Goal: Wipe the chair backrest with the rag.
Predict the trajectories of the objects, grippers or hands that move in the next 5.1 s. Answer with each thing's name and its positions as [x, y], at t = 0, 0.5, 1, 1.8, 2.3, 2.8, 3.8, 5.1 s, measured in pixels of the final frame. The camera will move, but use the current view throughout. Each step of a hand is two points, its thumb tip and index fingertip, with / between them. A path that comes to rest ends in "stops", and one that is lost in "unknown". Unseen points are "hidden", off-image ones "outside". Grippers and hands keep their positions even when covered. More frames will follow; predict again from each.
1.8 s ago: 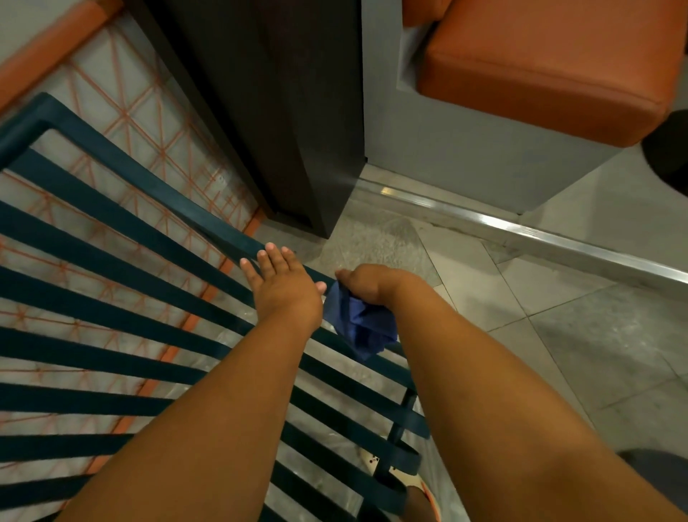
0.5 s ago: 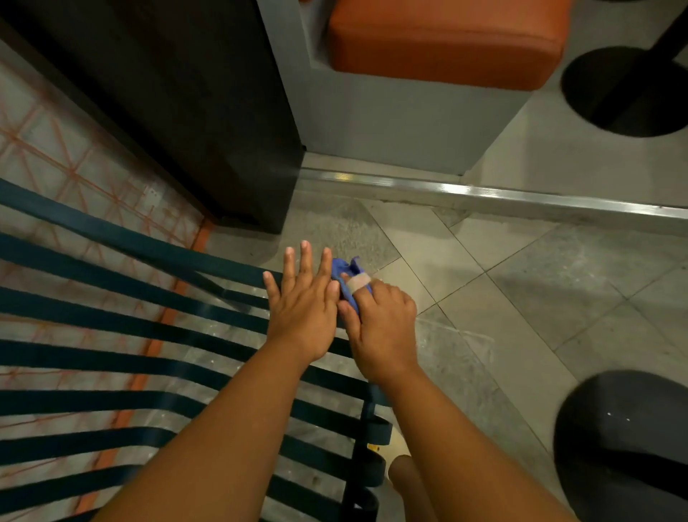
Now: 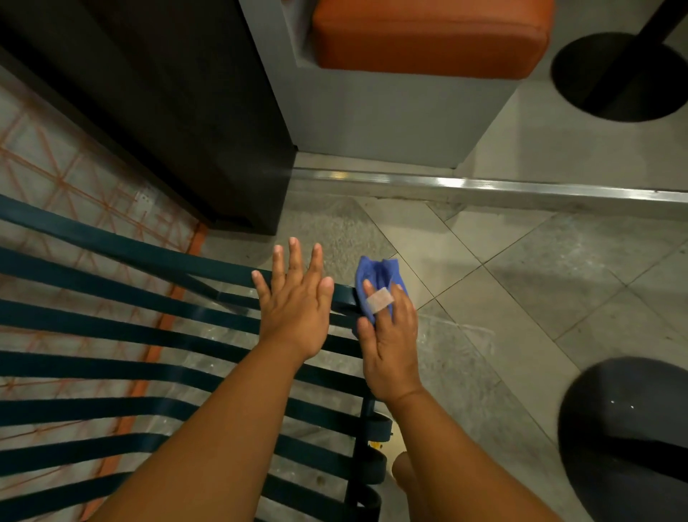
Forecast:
blue rag: [378, 283] [385, 299] [381, 322] [392, 326] [394, 285] [386, 340] [391, 346] [348, 280]
left hand: [326, 274]/[316, 239] [326, 274]/[316, 239] [327, 276]/[316, 239] [326, 276]/[317, 239] [364, 275]/[358, 234] [370, 280]/[361, 236] [367, 280]/[356, 236] [262, 287]/[249, 248]
right hand: [364, 314]/[365, 280] [394, 302]/[383, 282] [407, 308]/[407, 289] [368, 292]/[369, 307] [375, 301]/[361, 280] [392, 302]/[383, 316] [386, 318]/[384, 329] [319, 307]/[320, 267]

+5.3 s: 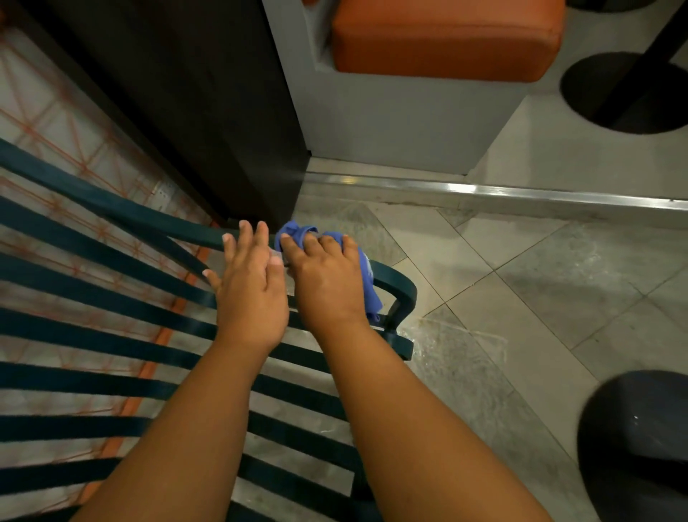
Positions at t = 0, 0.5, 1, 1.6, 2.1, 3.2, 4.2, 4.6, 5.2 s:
blue rag: [335, 253] [397, 267] [261, 241] [115, 191] outside outside outside outside outside
left hand: [271, 250]/[260, 217] [260, 256]/[253, 223] [106, 218]/[94, 186] outside outside outside unknown
right hand: [295, 264]/[285, 223] [378, 292]/[390, 251] [235, 261]/[220, 206] [113, 228]/[92, 164] outside outside outside outside outside

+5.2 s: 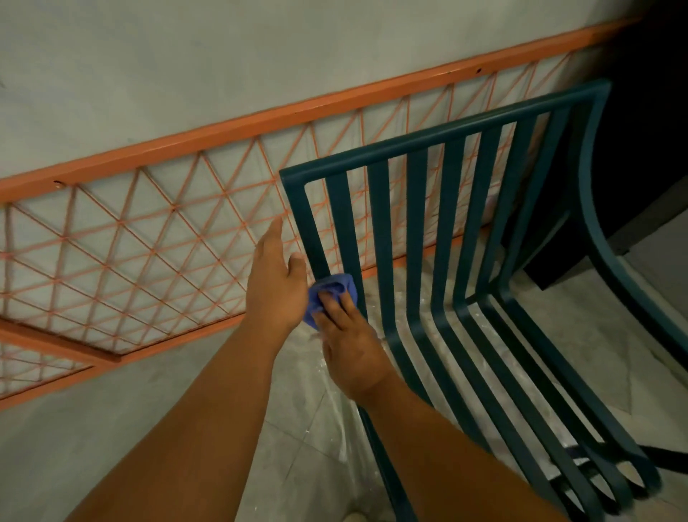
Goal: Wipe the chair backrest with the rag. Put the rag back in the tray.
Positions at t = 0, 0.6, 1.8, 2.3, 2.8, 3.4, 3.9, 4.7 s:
blue rag: [331, 297] [342, 298] [406, 499] outside outside outside outside hidden
left hand: [292, 249]/[276, 215] [319, 276]/[308, 272] [386, 418]/[380, 373] [414, 505]/[383, 426] outside outside outside unknown
right hand: [328, 340]/[316, 309] [327, 315]/[335, 288] [384, 513]/[401, 453] outside outside outside outside unknown

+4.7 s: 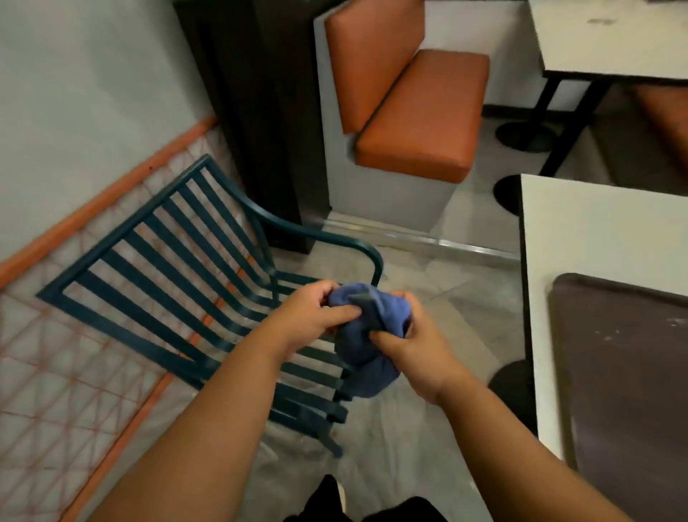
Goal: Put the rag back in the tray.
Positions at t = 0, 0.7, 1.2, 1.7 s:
blue rag: [369, 334] outside [653, 442] [667, 465]
left hand: [357, 311]/[352, 307] outside/[679, 316] [641, 389]/[641, 379] [646, 492]/[647, 464]
right hand: [373, 338]/[374, 305] outside outside [687, 470]/outside

